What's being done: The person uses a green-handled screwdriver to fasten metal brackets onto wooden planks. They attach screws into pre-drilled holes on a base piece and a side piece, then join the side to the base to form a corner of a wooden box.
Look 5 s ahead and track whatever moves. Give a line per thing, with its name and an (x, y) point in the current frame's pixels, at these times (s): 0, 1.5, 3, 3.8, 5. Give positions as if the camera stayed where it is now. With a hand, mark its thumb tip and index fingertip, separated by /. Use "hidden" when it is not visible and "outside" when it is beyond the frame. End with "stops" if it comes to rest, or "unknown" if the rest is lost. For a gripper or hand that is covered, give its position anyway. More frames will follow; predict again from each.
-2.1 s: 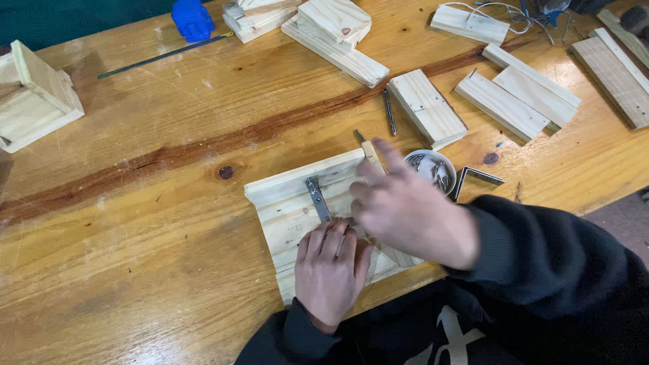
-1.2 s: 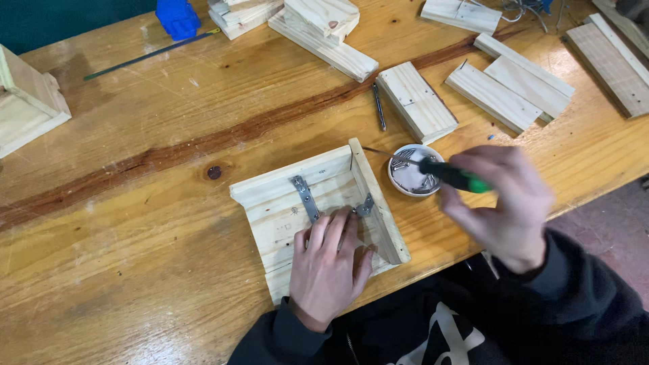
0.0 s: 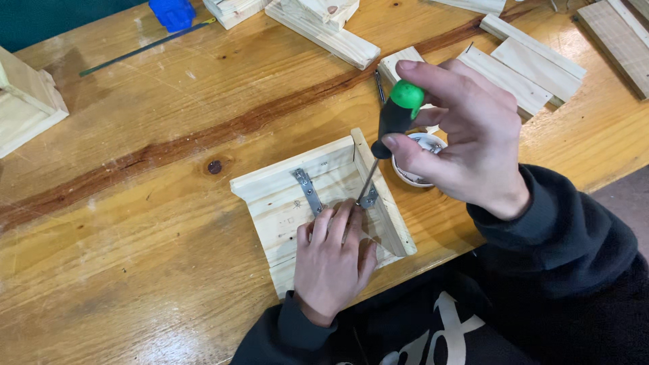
green and black screwdriver: (388, 137) (377, 158) (382, 146) (380, 155) (384, 151)
left hand: (374, 243)/(358, 209) (376, 243)/(358, 208) (361, 238)/(342, 217) stops
right hand: (386, 131)/(408, 73) (363, 168)/(406, 127) (370, 154)/(395, 114) (396, 157)/(408, 122) (387, 154)/(411, 115)

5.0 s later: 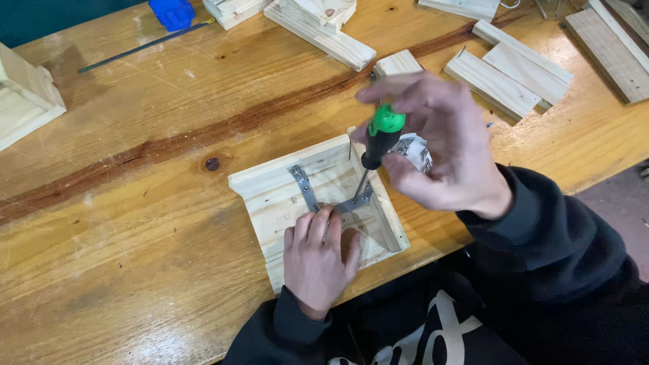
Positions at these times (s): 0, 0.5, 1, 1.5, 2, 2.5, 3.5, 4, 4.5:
green and black screwdriver: (377, 146) (373, 148) (388, 136) (419, 161) (394, 191) (395, 187) hidden hidden hidden
left hand: (356, 233)/(338, 216) (368, 247)/(334, 217) (379, 268)/(337, 216) (379, 262)/(339, 211) (378, 262)/(339, 207) (376, 260)/(337, 209) (377, 257)/(327, 214) (374, 257)/(327, 218) (375, 256)/(325, 210)
right hand: (379, 148)/(402, 109) (381, 152)/(389, 134) (372, 138)/(415, 94) (417, 172)/(454, 163) (392, 196)/(401, 188) (397, 154)/(395, 158) (331, 200)/(331, 201) (339, 200)/(341, 203) (329, 203)/(348, 202)

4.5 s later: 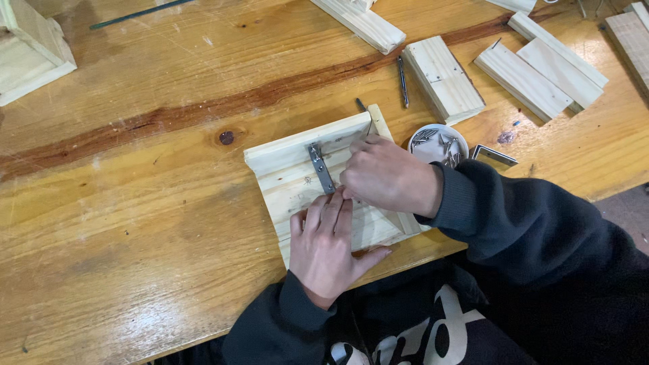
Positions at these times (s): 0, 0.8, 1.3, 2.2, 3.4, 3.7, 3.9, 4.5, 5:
green and black screwdriver: hidden hidden (419, 183) (464, 170) (389, 145) (391, 150) (400, 132) (398, 142) (388, 145)
small metal screw: hidden hidden (355, 192) (355, 191) (365, 198) stops
left hand: (393, 247)/(346, 195) (391, 249)/(350, 202) stops
right hand: (348, 188)/(368, 189) (351, 201)/(375, 186) (424, 212)/(428, 174) (504, 191)/(504, 135) (389, 158)/(375, 104) (401, 147)/(376, 104) (380, 142)/(398, 84) (408, 149)/(401, 99) (394, 150)/(391, 100)

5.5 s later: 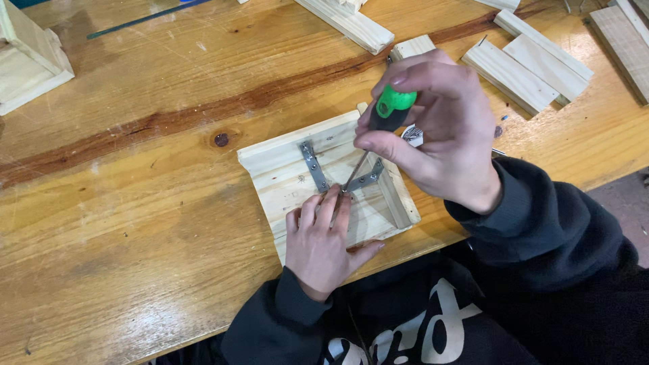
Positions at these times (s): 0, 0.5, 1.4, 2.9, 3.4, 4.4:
green and black screwdriver: (381, 124) (377, 125) (370, 132) (372, 141) (367, 138) (370, 128)
left hand: (385, 243)/(345, 198) (385, 243)/(345, 198) (385, 243)/(345, 199) (385, 245)/(345, 200) (385, 243)/(347, 201) (367, 241)/(340, 206)
right hand: (363, 138)/(403, 83) (359, 134)/(404, 79) (364, 140)/(402, 90) (352, 145)/(384, 112) (357, 136)/(387, 104) (346, 138)/(383, 94)

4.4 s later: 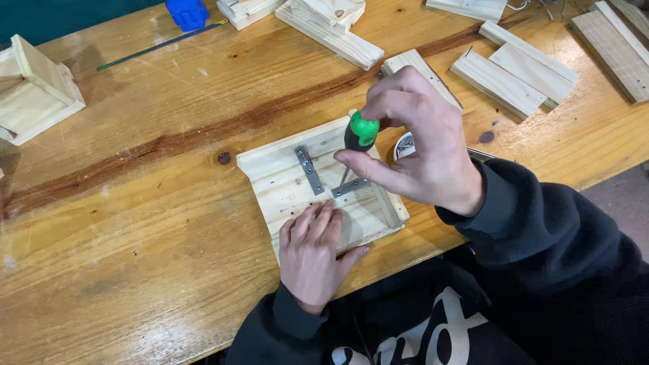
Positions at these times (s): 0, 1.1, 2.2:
green and black screwdriver: (357, 141) (450, 113) (412, 192)
wooden box assembly with metal brackets: (320, 184) (319, 182) (317, 169)
left hand: (367, 250)/(339, 217) (366, 245)/(338, 212) (352, 232)/(331, 204)
right hand: (336, 151)/(366, 111) (451, 131)/(531, 97) (407, 200)/(417, 189)

